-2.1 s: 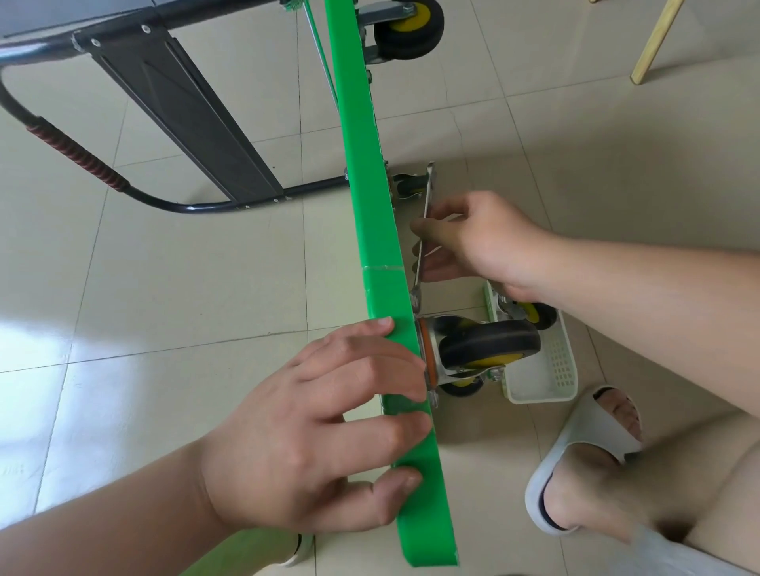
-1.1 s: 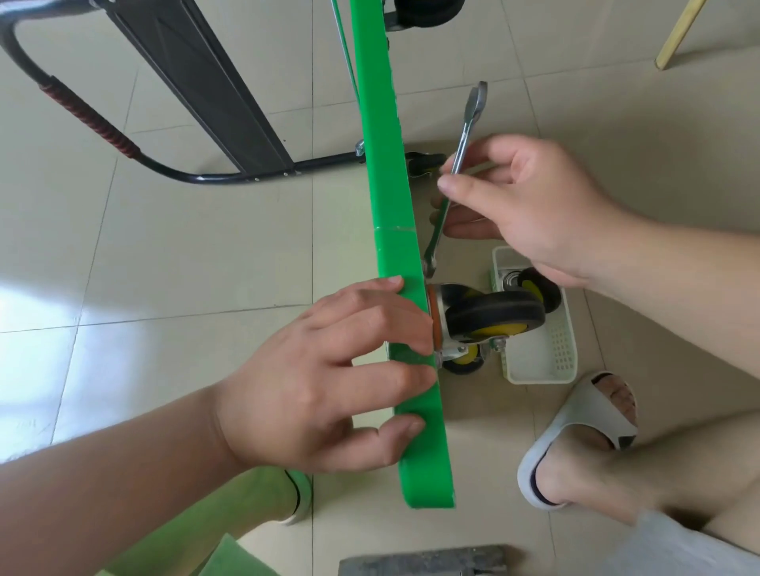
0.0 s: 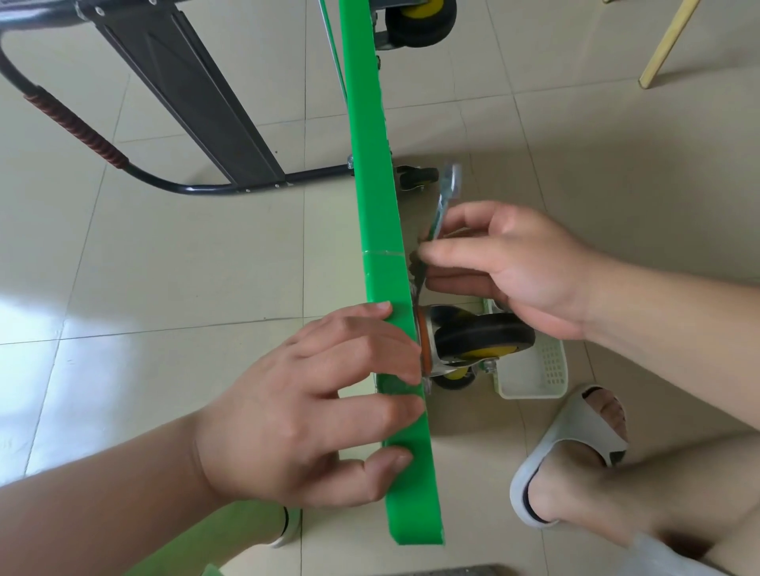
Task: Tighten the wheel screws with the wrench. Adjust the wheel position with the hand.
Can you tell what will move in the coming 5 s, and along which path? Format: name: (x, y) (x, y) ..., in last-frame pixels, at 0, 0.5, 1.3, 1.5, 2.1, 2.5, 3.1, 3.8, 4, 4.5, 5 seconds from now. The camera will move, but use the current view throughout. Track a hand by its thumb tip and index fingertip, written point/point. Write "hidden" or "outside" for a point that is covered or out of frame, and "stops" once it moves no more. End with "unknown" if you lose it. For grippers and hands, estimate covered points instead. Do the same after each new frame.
silver open-ended wrench: (433, 238) (451, 212) (424, 225) (424, 215) (454, 213) (513, 238) (507, 338) (504, 398) (507, 395) (519, 389) (519, 389)
right hand: (422, 258)/(420, 245) (442, 219)/(440, 211) (414, 218)/(421, 214) (413, 220)/(414, 213) (442, 226)/(437, 214) (497, 243)/(506, 233) (510, 357)/(512, 349) (503, 402)/(509, 393) (513, 402)/(513, 386) (509, 286)/(494, 288) (421, 281)/(413, 283)

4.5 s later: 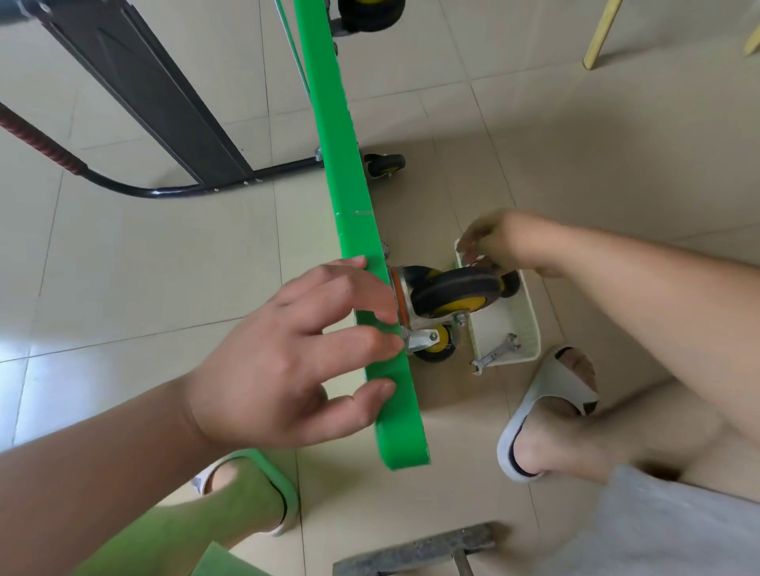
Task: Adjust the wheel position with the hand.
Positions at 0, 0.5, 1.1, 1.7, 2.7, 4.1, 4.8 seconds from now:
right hand: (476, 252)/(463, 256) (393, 247)/(387, 251) (386, 253)/(393, 276) (389, 260)/(398, 279) (388, 265)/(395, 287) (384, 259)/(390, 281) (390, 269)/(390, 282)

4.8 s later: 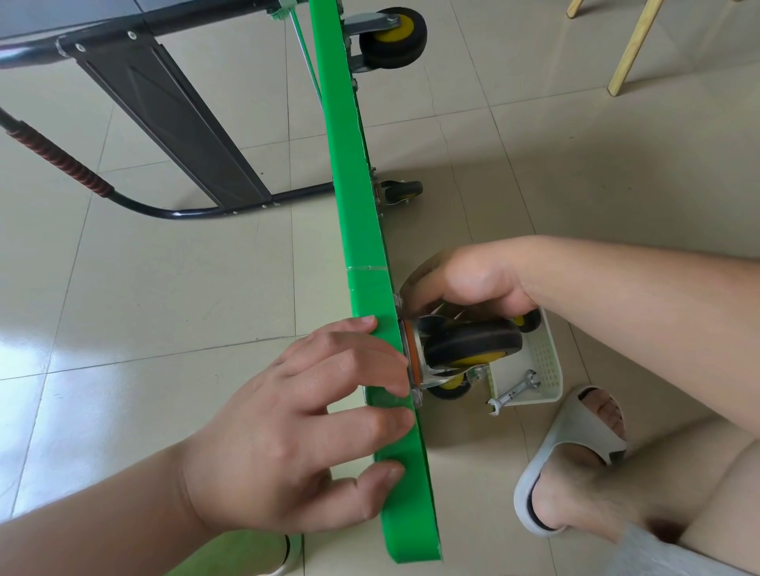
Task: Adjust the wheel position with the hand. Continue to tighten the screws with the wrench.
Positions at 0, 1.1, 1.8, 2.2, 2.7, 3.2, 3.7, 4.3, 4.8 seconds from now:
silver open-ended wrench: (514, 392) (514, 392) (514, 392) (491, 386) (494, 385) (501, 314) (444, 209) (416, 220) (419, 274)
right hand: (404, 314)/(404, 324) (463, 291)/(474, 306) unknown

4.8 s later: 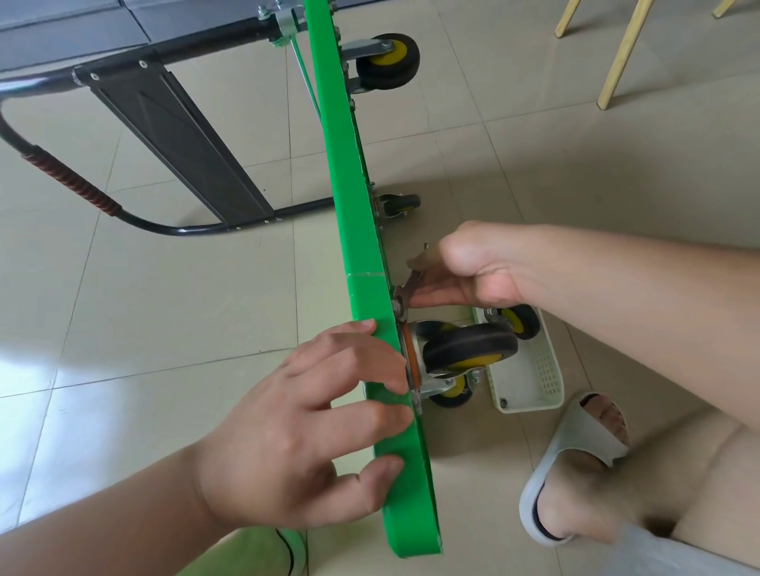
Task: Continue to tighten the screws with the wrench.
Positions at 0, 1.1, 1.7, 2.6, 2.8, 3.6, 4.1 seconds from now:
silver open-ended wrench: (413, 277) (390, 247) (378, 250) (420, 247) (409, 258) (390, 241) (404, 261)
right hand: (414, 271)/(406, 277) (392, 236)/(380, 233) (376, 252)/(386, 256) (419, 220)/(418, 226) (406, 233)/(407, 236) (385, 225)/(383, 227) (393, 287)/(394, 273)

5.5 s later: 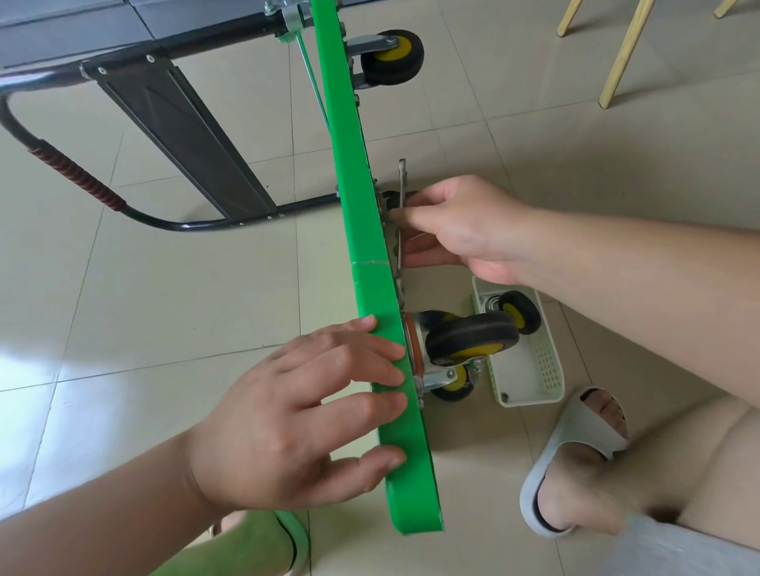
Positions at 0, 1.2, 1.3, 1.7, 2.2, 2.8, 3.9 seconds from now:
silver open-ended wrench: (400, 232) (418, 188) (423, 189) (418, 227) (400, 217) (430, 289) (416, 241)
right hand: (392, 218)/(391, 221) (416, 201)/(414, 187) (421, 188)/(418, 181) (416, 212)/(415, 218) (395, 208)/(394, 210) (434, 313)/(426, 289) (421, 226)/(418, 225)

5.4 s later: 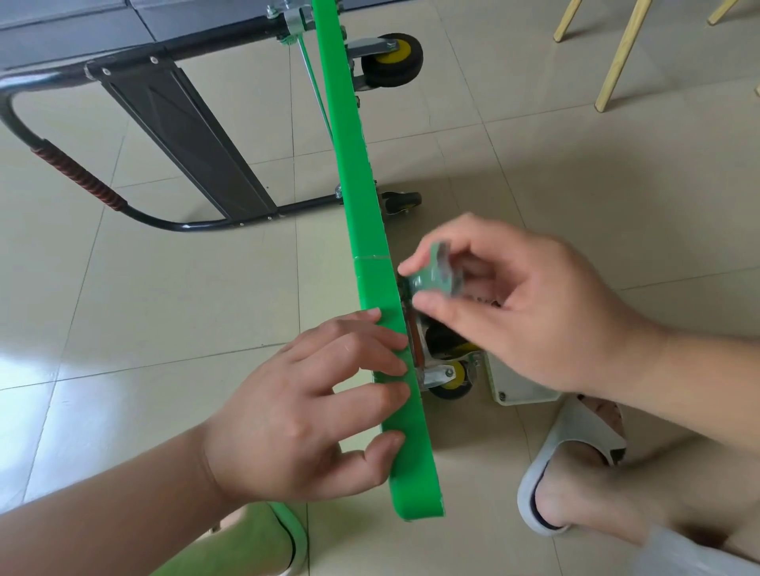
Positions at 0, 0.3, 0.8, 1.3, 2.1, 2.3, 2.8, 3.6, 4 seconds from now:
silver open-ended wrench: (425, 281) (433, 193) (420, 223) (399, 213) (425, 313) (435, 328) (429, 187) (400, 230) (399, 200)
right hand: (427, 297)/(422, 275) (432, 190)/(432, 181) (418, 206)/(415, 211) (394, 204)/(392, 204) (425, 323)/(419, 300) (436, 330)/(424, 308) (427, 181)/(425, 176) (398, 215)/(389, 218) (398, 206)/(393, 199)

